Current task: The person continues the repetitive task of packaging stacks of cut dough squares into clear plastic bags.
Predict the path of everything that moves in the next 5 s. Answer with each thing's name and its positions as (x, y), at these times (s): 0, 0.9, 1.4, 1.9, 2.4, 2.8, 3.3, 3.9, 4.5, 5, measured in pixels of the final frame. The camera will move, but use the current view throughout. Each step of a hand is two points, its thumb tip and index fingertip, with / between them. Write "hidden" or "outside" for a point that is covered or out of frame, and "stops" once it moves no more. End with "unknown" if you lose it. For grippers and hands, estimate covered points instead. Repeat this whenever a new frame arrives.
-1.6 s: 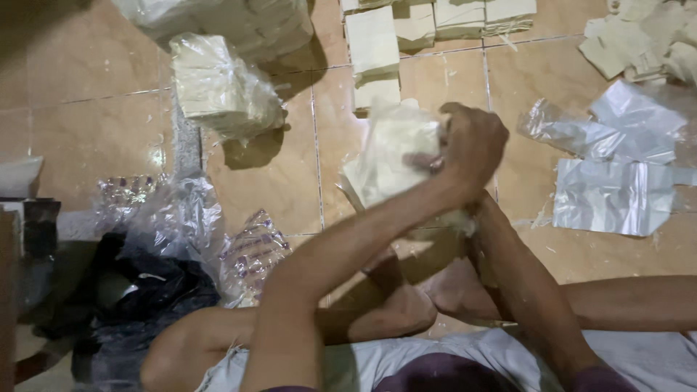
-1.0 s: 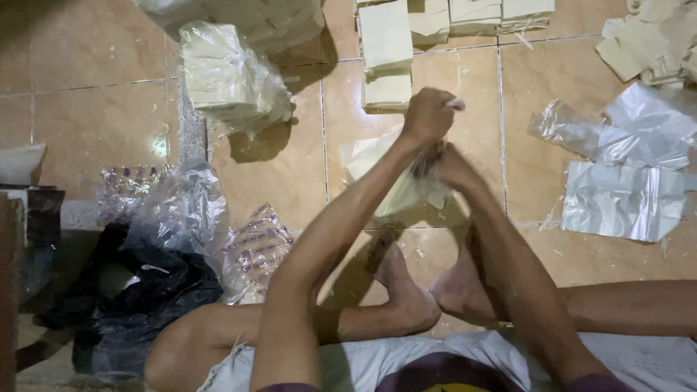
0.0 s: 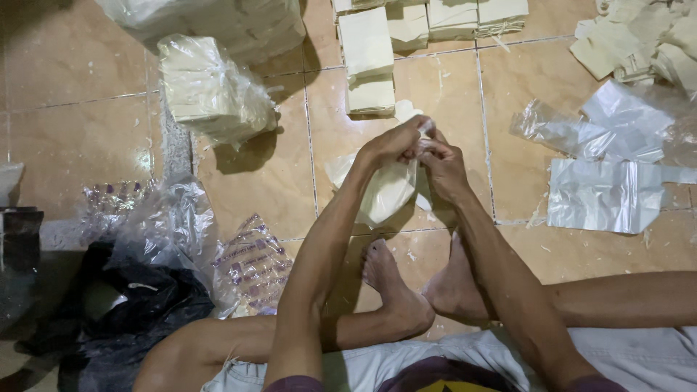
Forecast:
clear bag filled with dough squares: (386, 187) (385, 190) (377, 183) (379, 189) (378, 194) (375, 196) (368, 187) (374, 189) (368, 145) (377, 122)
left hand: (418, 151)/(432, 132) (409, 148)/(406, 152) (419, 172)/(396, 158) (374, 159)/(369, 167) (381, 155)/(390, 167) (390, 169)/(396, 128) (396, 167)/(394, 148) (395, 170)/(393, 172) (385, 145)/(344, 145) (379, 100)/(337, 117)
right hand: (413, 158)/(413, 156) (414, 157)/(411, 158) (415, 161)/(409, 160) (417, 174)/(416, 183) (400, 171)/(403, 160) (396, 177)/(391, 176) (403, 167)/(406, 163) (407, 177)/(407, 173) (373, 167)/(401, 138) (448, 251)/(448, 239)

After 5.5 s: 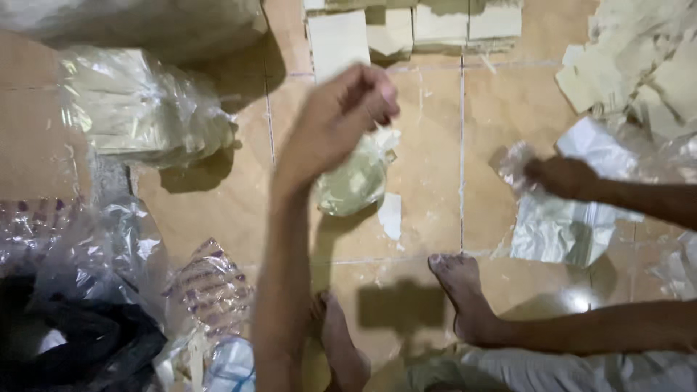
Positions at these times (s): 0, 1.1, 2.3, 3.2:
clear plastic bag: (521, 169) (474, 153) (452, 139) (453, 161)
left hand: (399, 101)/(398, 108) (474, 171)/(469, 171) (453, 158)/(448, 151) (434, 157)/(435, 158)
right hand: (537, 176)/(539, 174) (503, 148)/(495, 140) (504, 159)/(530, 94) (503, 146)/(503, 148)

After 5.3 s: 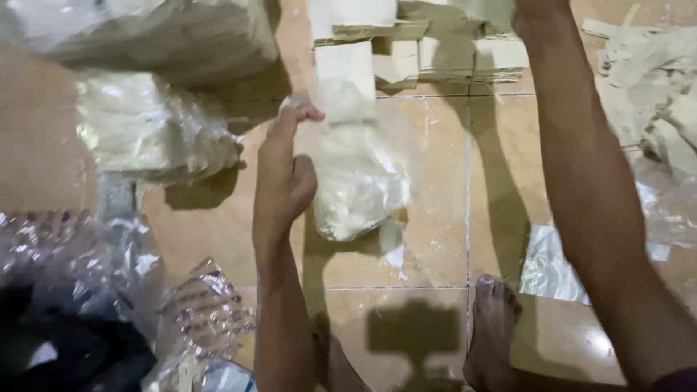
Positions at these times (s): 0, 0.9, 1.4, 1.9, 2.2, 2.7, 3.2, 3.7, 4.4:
clear plastic bag: (365, 147) (401, 161) (455, 127) (377, 210) (366, 211) (388, 210) (371, 213) (365, 215) (355, 217)
stack of cut dough squares: hidden (387, 153) (442, 106) (364, 207) (353, 213) (367, 225) (365, 220) (361, 222) (351, 222)
left hand: (295, 174)/(321, 124) (433, 237)/(474, 195) (465, 248)/(498, 207) (440, 137)/(438, 135) (412, 132)/(406, 142) (417, 147)/(416, 116) (391, 168)/(407, 113) (410, 170)/(401, 149) (352, 210)/(293, 166)

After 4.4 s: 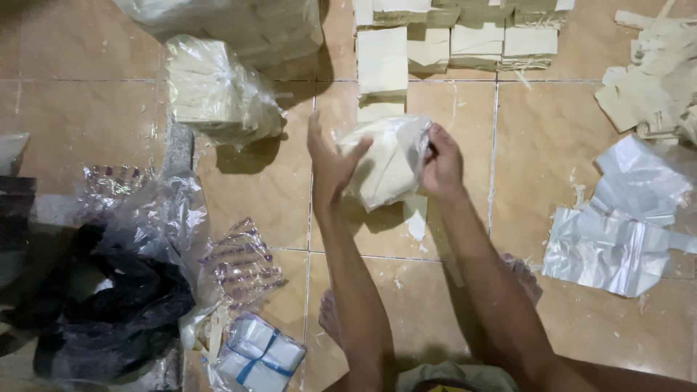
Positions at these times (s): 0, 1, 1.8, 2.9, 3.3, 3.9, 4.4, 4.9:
clear plastic bag: (384, 161) (375, 147) (379, 163) (373, 159) (368, 153) (393, 144) (379, 145) (379, 145)
stack of cut dough squares: (381, 166) (373, 150) (377, 169) (372, 162) (366, 155) (390, 145) (378, 147) (378, 147)
clear plastic bag: hidden hidden hidden hidden hidden outside outside (661, 134)
left hand: (384, 140)/(336, 110) (410, 124)/(398, 130) (392, 135)/(406, 110) (401, 142)/(400, 140) (359, 138)/(344, 144) (390, 145)/(366, 118) (452, 141)/(462, 132) (522, 140)/(519, 137)
right hand: (428, 131)/(428, 136) (412, 133)/(404, 128) (398, 146)/(395, 145) (406, 145)/(406, 143) (380, 160)/(395, 134) (420, 131)/(420, 100) (679, 205)/outside (650, 127)/(656, 133)

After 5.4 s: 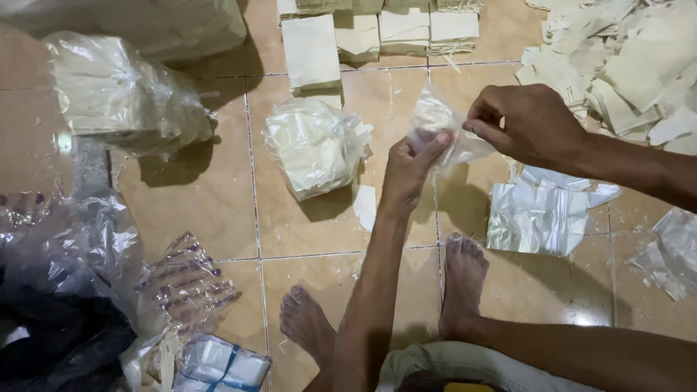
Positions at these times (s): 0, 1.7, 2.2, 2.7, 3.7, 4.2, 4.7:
clear plastic bag: (444, 128) (405, 53) (361, 28) outside (383, 109) (404, 65) (317, 162)
stack of cut dough squares: hidden hidden hidden outside (385, 58) (401, 42) (320, 155)
left hand: (448, 145)/(440, 138) (362, 120)/(386, 105) (306, 114)/(329, 85) (284, 104)/(297, 43) (376, 153)/(374, 80) (443, 118)/(499, 93) (378, 35)/(381, 34)

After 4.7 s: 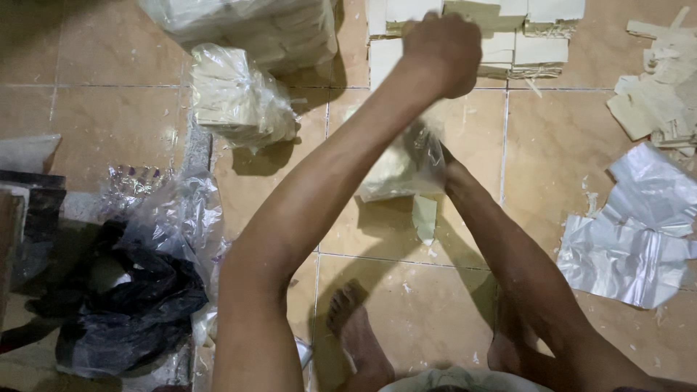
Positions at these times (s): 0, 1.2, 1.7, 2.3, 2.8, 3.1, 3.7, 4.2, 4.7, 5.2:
clear plastic bag: (403, 161) (405, 157) (399, 160) (401, 163) (399, 165) (392, 160) stops
left hand: (467, 58)/(469, 58) (438, 95)/(453, 55) (456, 129)/(458, 82) (434, 110)/(433, 106) (443, 116)/(430, 115) (413, 118)/(397, 133) (413, 97)/(411, 116) (418, 121)/(425, 99) (422, 139)/(441, 102) (428, 137)/(431, 130)
right hand: (409, 139)/(408, 135) (450, 124)/(467, 100) (440, 120)/(440, 120) (437, 124)/(434, 118) (438, 131)/(437, 120) (429, 144)/(424, 139) (432, 157)/(427, 168) (425, 140)/(434, 127) (433, 132)/(440, 129) (432, 140)/(425, 138)

